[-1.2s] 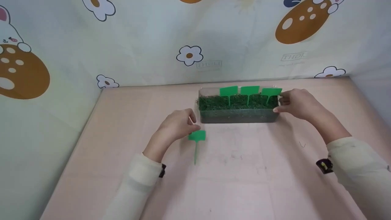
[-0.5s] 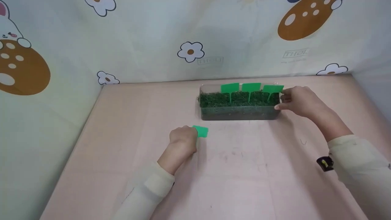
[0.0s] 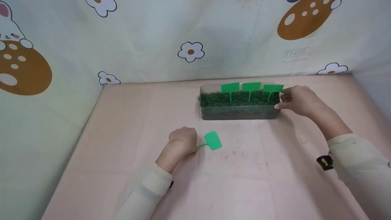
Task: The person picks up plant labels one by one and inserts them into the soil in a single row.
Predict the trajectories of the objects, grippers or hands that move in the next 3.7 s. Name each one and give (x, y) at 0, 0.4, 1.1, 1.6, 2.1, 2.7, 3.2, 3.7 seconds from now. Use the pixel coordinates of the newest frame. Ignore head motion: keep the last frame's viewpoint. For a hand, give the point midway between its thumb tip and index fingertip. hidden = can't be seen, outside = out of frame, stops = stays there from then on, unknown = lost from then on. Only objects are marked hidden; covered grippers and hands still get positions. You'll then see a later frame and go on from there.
green T-shaped plant label: (211, 141) (214, 128) (202, 81) (208, 81) (211, 81) (213, 82) (209, 87) (209, 87)
left hand: (189, 150) (197, 139) (205, 94) (209, 93) (211, 92) (210, 91) (206, 96) (206, 95)

